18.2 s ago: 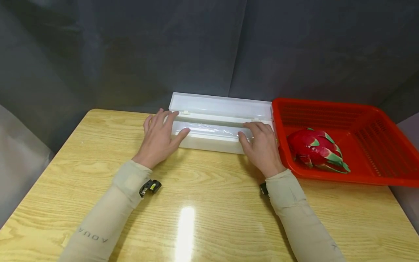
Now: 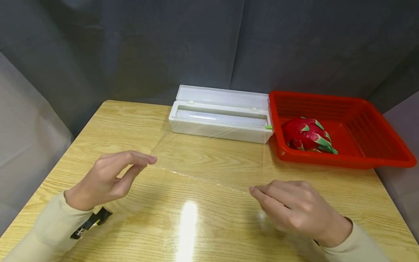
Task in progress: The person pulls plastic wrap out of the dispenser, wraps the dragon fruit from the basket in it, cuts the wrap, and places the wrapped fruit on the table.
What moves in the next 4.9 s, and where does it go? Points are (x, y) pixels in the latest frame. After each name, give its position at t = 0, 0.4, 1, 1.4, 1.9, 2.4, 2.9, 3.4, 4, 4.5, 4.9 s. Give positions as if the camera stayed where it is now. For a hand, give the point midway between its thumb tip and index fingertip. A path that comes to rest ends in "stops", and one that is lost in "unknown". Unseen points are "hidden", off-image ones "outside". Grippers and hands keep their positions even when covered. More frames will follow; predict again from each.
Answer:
clear plastic wrap: (213, 152) (214, 156) (215, 159) (216, 162) (216, 163) (216, 165) stops
left hand: (155, 165) (158, 174) (163, 184) (164, 192) (165, 195) (165, 198) (163, 203) (167, 207) (171, 211) (174, 210) (175, 211)
right hand: (261, 193) (258, 200) (257, 207) (260, 210) (262, 213) (260, 218) (262, 221) (260, 223) (259, 223) (254, 221) (256, 221)

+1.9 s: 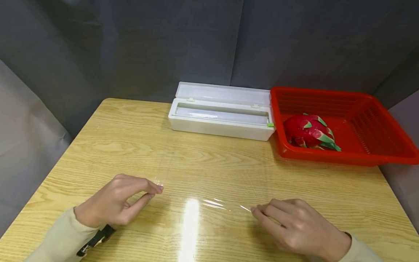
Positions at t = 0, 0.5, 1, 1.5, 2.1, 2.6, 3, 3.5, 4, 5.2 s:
left hand: (164, 194) (164, 197) (162, 202) (166, 206) (171, 210) (174, 209) (175, 210) (176, 210) (175, 211) (179, 210)
right hand: (262, 213) (260, 217) (262, 220) (260, 222) (259, 222) (255, 221) (256, 220) (255, 219) (255, 222) (251, 217)

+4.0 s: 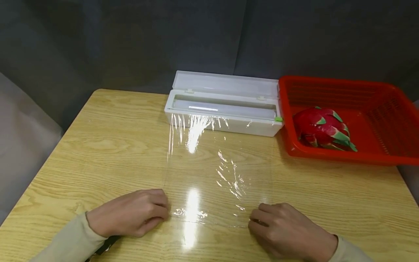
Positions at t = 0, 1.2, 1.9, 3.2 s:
left hand: (173, 218) (176, 217) (177, 210) (195, 169)
right hand: (259, 230) (255, 225) (256, 220) (271, 171)

